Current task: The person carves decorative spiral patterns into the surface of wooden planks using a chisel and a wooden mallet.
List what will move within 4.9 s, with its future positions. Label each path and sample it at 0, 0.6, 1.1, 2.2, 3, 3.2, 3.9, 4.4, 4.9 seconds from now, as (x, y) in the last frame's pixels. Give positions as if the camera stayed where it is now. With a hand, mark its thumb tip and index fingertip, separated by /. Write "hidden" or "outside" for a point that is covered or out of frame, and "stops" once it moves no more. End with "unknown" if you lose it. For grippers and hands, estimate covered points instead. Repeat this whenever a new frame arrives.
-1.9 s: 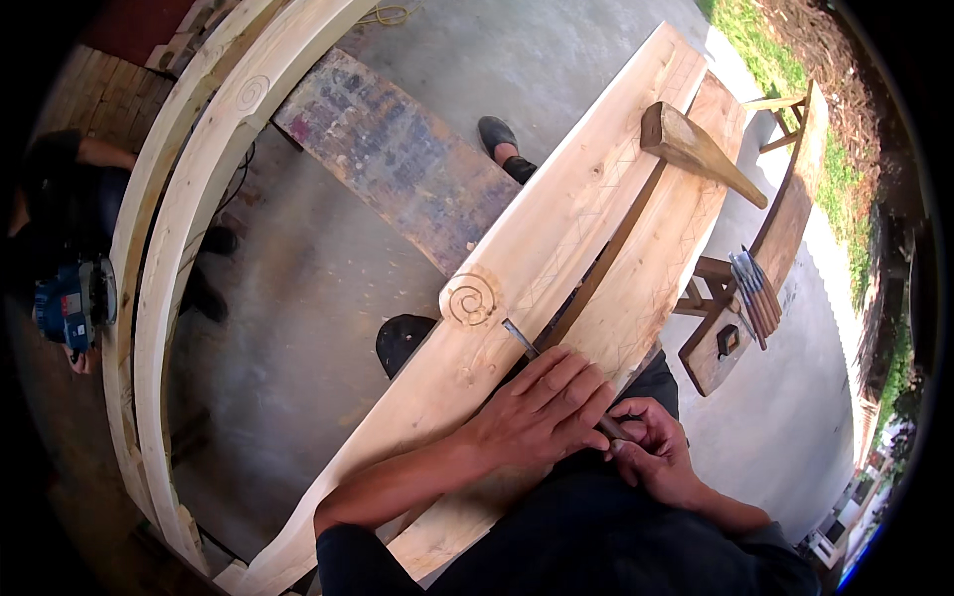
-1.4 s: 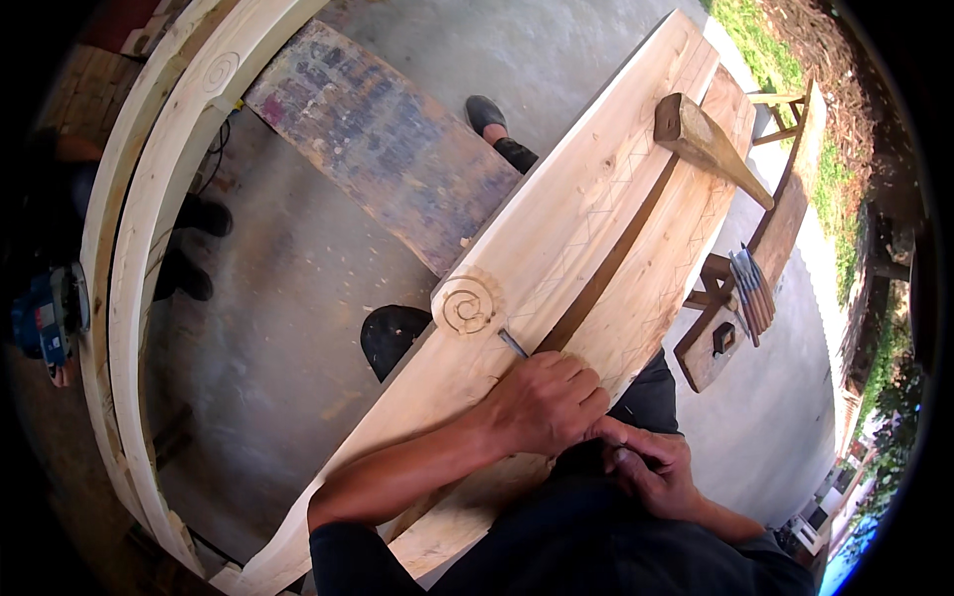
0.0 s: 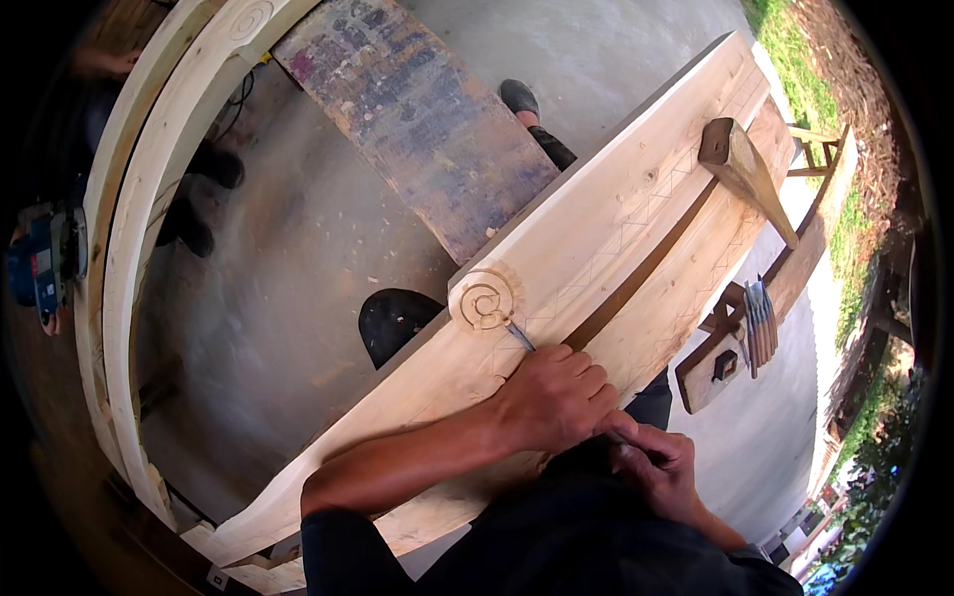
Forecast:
left hand: (630, 414)/(582, 406) (622, 433)/(585, 411) (626, 436)/(581, 416) (621, 421)/(580, 412) (622, 426)/(588, 414) (617, 420)/(586, 413) (621, 416)/(586, 409) (630, 412)/(586, 405) (621, 434)/(584, 419)

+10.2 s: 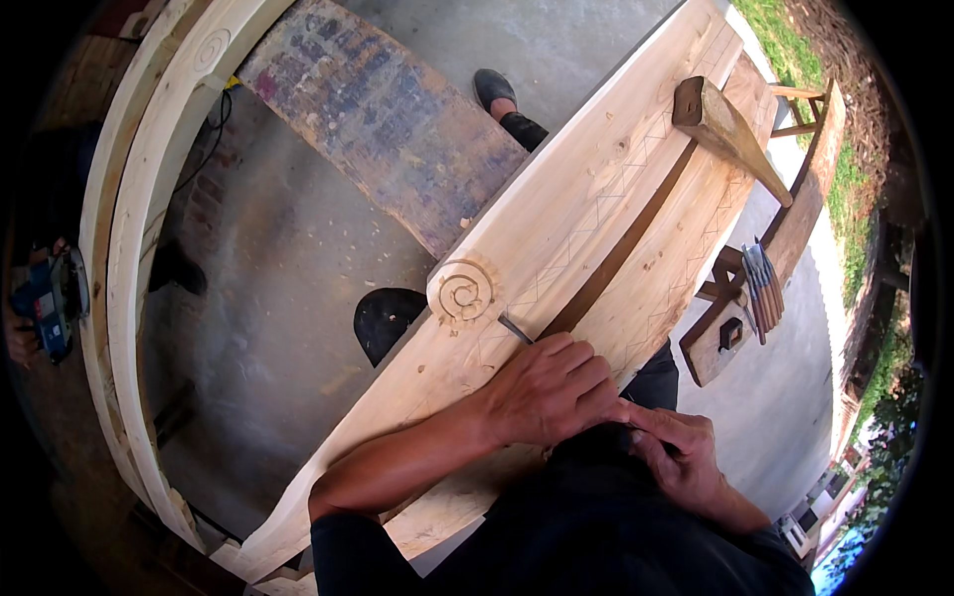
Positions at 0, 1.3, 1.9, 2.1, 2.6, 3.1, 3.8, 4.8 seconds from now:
left hand: (624, 413)/(593, 392) (624, 434)/(583, 409) (623, 419)/(582, 403) (623, 418)/(583, 403) (620, 410)/(582, 402) (626, 412)/(581, 402) (624, 422)/(594, 400) (627, 419)/(590, 398)

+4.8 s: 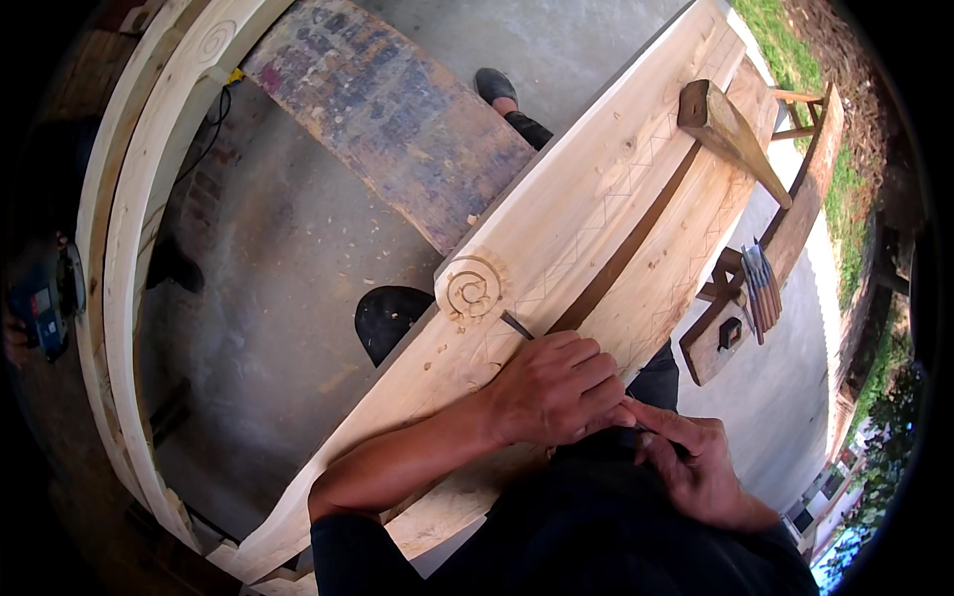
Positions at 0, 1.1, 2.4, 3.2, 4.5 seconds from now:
wood-handled carving chisel: (572, 375) (746, 330) (737, 247) (629, 178) (617, 173)
left hand: (634, 416)/(597, 395) (560, 372)/(526, 309) (621, 406)/(621, 369) (514, 398)/(488, 378) (527, 404)/(503, 386)
right hand: (646, 437)/(624, 398) (749, 378)/(753, 350) (743, 292)/(736, 304) (639, 228)/(634, 237) (630, 223)/(628, 219)

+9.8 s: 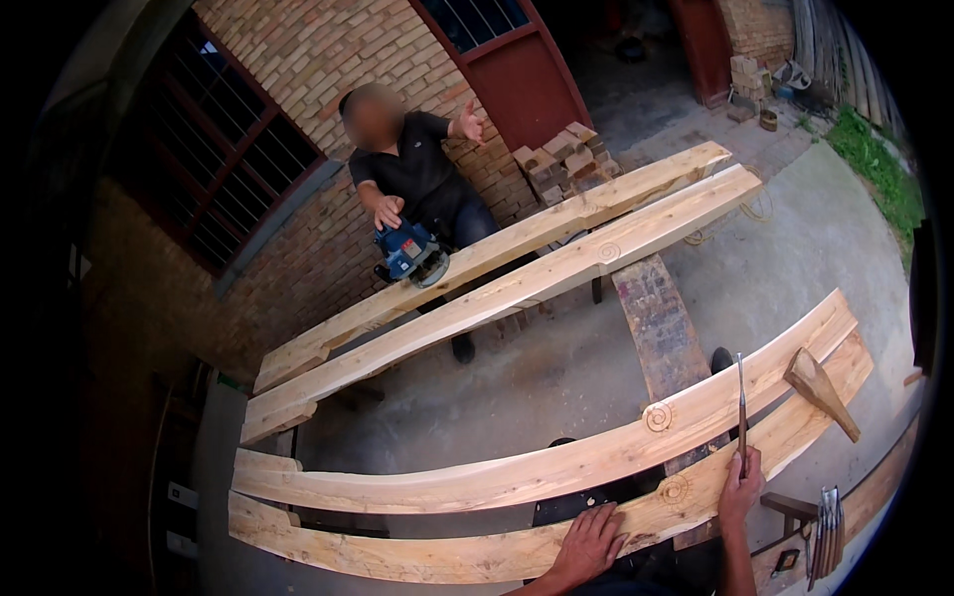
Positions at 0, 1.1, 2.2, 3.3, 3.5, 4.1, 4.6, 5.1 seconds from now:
wood-handled carving chisel: (742, 417) (742, 417) (741, 419) (658, 506) (682, 495) (707, 474) (652, 502) (640, 503)
right hand: (739, 455)/(741, 452) (738, 456)/(742, 452) (738, 459)/(741, 453) (641, 548)/(666, 515) (650, 549)/(673, 512) (694, 510)/(705, 487) (632, 544)/(642, 526) (590, 572)/(596, 563)

